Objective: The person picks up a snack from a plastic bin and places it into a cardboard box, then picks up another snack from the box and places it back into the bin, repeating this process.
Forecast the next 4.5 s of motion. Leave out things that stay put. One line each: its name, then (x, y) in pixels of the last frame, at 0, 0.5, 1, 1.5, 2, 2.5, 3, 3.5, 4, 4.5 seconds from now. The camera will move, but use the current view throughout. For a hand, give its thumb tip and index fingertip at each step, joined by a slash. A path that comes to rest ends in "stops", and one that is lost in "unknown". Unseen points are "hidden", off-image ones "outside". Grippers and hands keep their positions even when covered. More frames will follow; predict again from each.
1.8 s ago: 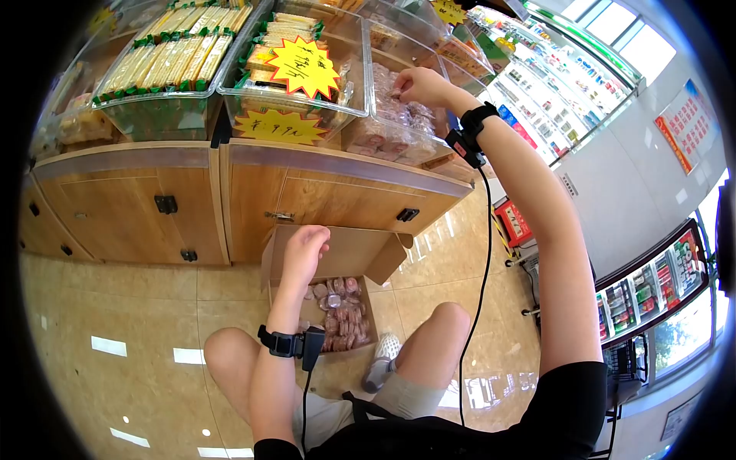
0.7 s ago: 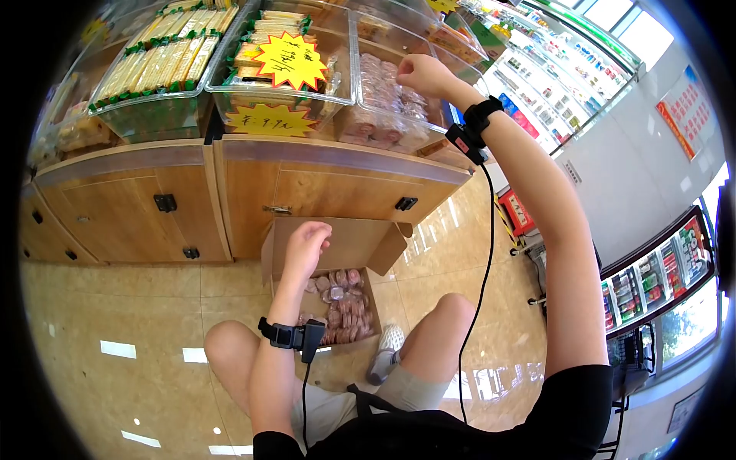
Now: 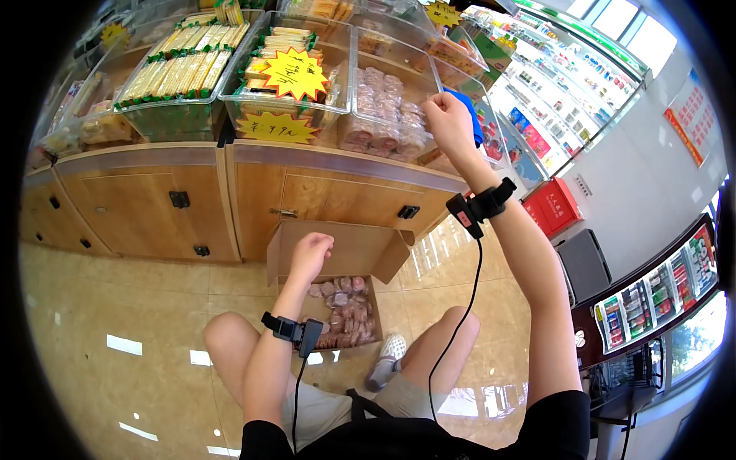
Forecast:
clear-wrapped round pink snack: hidden hidden hidden hidden hidden hidden hidden (326, 325) (322, 324) (334, 309)
left hand: (330, 238)/(332, 241) (331, 249)/(329, 252) (333, 252)/(332, 254) (334, 255)/(333, 257) (324, 269)/(323, 272) (309, 284)/(307, 289) (319, 306)/(315, 310) (329, 319)/(326, 318) (324, 325)/(317, 322) (331, 306)/(326, 304)
right hand: (427, 105)/(428, 109) (431, 147)/(432, 148) (425, 186)/(424, 189) (410, 218)/(409, 220) (385, 234)/(384, 238) (376, 244)/(376, 248) (377, 247)/(376, 252) (380, 246)/(380, 252) (387, 247)/(386, 253) (395, 243)/(395, 251)

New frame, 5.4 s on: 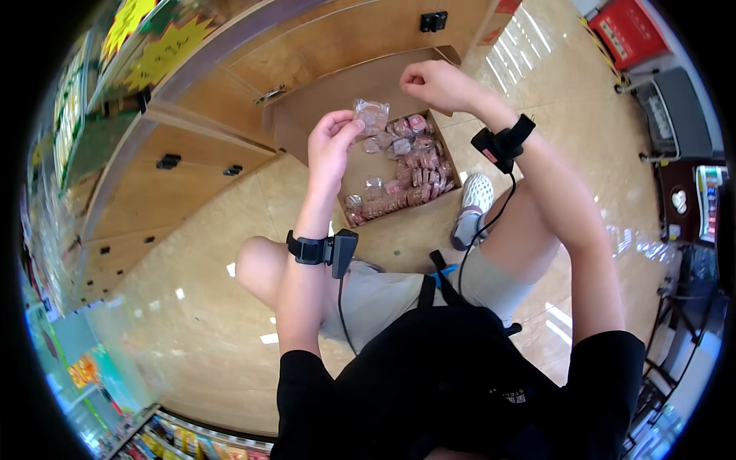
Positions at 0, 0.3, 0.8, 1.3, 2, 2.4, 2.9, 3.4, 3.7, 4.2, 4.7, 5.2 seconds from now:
clear-wrapped round pink snack: (371, 116) (357, 115) (351, 118) (352, 113) (353, 67) (340, 35) outside hidden hidden hidden hidden hidden
left hand: (361, 122)/(357, 116) (344, 122)/(343, 116) (332, 120)/(347, 119) (334, 116)/(362, 118) (315, 114)/(339, 116) (298, 116)/(320, 116) (295, 111)/(315, 111) unknown
right hand: (409, 89)/(408, 86) (382, 106)/(369, 89) (363, 120)/(349, 107) (363, 114)/(355, 102) (362, 65)/(357, 50) (348, 27)/(346, 14) outside unknown

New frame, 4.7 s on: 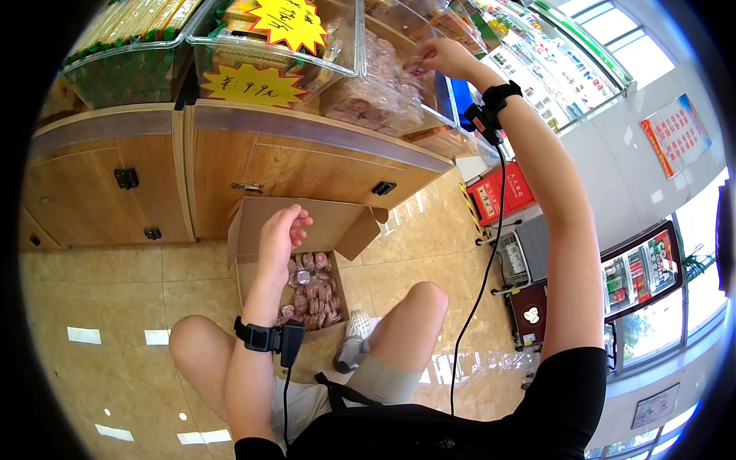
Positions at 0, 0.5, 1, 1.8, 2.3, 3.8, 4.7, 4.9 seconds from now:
clear-wrapped round pink snack: (416, 64) (413, 65) (408, 66) (410, 78) (410, 78) hidden hidden hidden
right hand: (420, 64)/(419, 57) (414, 75)/(409, 64) (411, 72)/(403, 67) (435, 64)/(433, 62) (449, 66)/(440, 74) (406, 164)/(398, 182) (361, 208)/(355, 221) (348, 213)/(345, 227)

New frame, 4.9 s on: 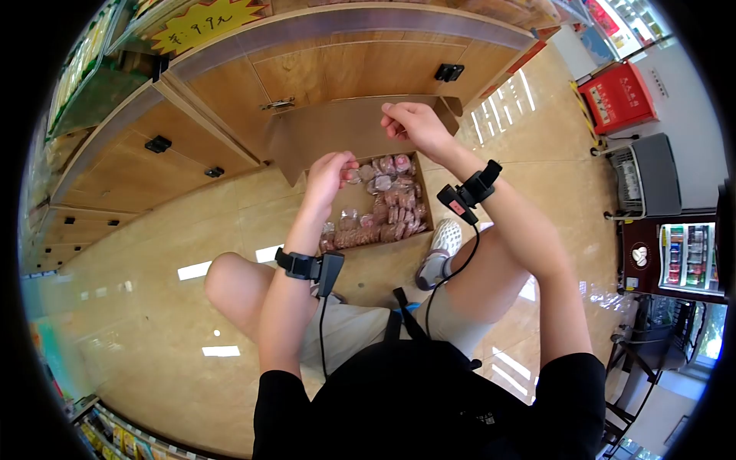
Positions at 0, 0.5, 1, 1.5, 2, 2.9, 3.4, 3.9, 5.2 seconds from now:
clear-wrapped round pink snack: hidden hidden hidden hidden hidden (347, 220) (350, 214) (365, 197) (369, 143)
left hand: (346, 154)/(353, 159) (347, 163)/(352, 168) (339, 186)/(339, 193) (344, 205)/(342, 209) (348, 213)/(347, 217) (354, 223)/(344, 225) (349, 214)/(341, 215) (359, 195)/(356, 196) (354, 146)/(355, 144)
right hand: (386, 108)/(387, 125) (381, 119)/(384, 136) (386, 128)/(388, 143) (397, 130)/(400, 144) (396, 133)/(400, 148) (397, 136)/(399, 147) (398, 136)/(401, 147) (403, 135)/(406, 145) (402, 121)/(390, 120)

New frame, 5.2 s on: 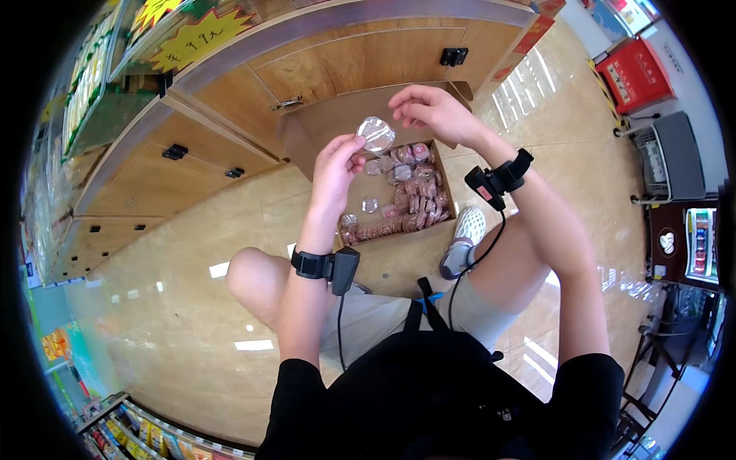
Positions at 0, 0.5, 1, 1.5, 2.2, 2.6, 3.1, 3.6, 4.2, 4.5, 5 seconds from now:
clear-wrapped round pink snack: (375, 135) (372, 130) (385, 112) (399, 63) outside outside hidden hidden hidden outside outside
left hand: (360, 139)/(361, 137) (343, 134)/(357, 135) (326, 127)/(338, 127) (291, 127)/(309, 125) (273, 129)/(290, 125) (270, 127)/(285, 123) (262, 128)/(278, 124) (254, 130)/(270, 125) (245, 130)/(262, 124) (248, 128)/(265, 122) (253, 123)/(268, 119)
right hand: (405, 110)/(394, 109) (381, 134)/(370, 122) (390, 111)/(385, 105) (397, 60)/(392, 58) outside unknown

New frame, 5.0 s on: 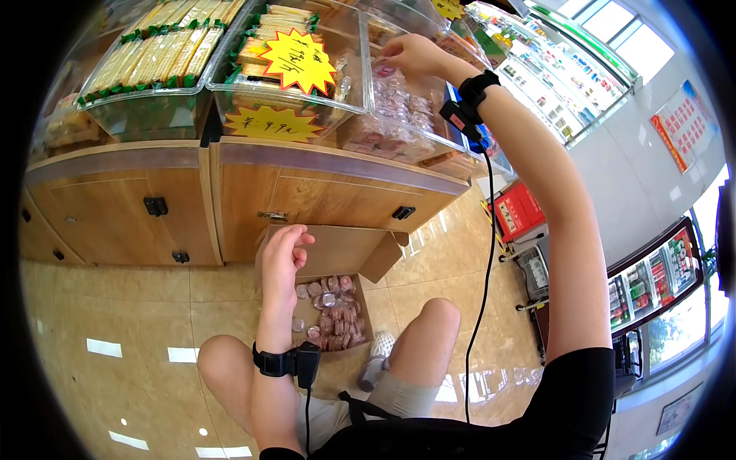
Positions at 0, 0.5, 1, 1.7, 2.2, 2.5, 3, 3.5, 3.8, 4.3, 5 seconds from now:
left hand: (297, 229)/(303, 230) (296, 229)/(305, 230) (295, 231)/(303, 231) (299, 234)/(307, 232) (300, 235)/(307, 233) (305, 237)/(312, 236) (315, 248)/(319, 248) (323, 254)/(326, 255) (327, 258)/(330, 259) (332, 264)/(333, 265) (333, 270)/(334, 272)
right hand: (387, 61)/(385, 56) (373, 75)/(370, 65) (373, 76)/(367, 72) (369, 75)/(364, 71) (384, 63)/(385, 67) (399, 62)/(399, 68) (430, 71)/(425, 77) (460, 125)/(450, 130) (472, 155)/(458, 157) (462, 200)/(449, 201) (409, 238)/(403, 241)

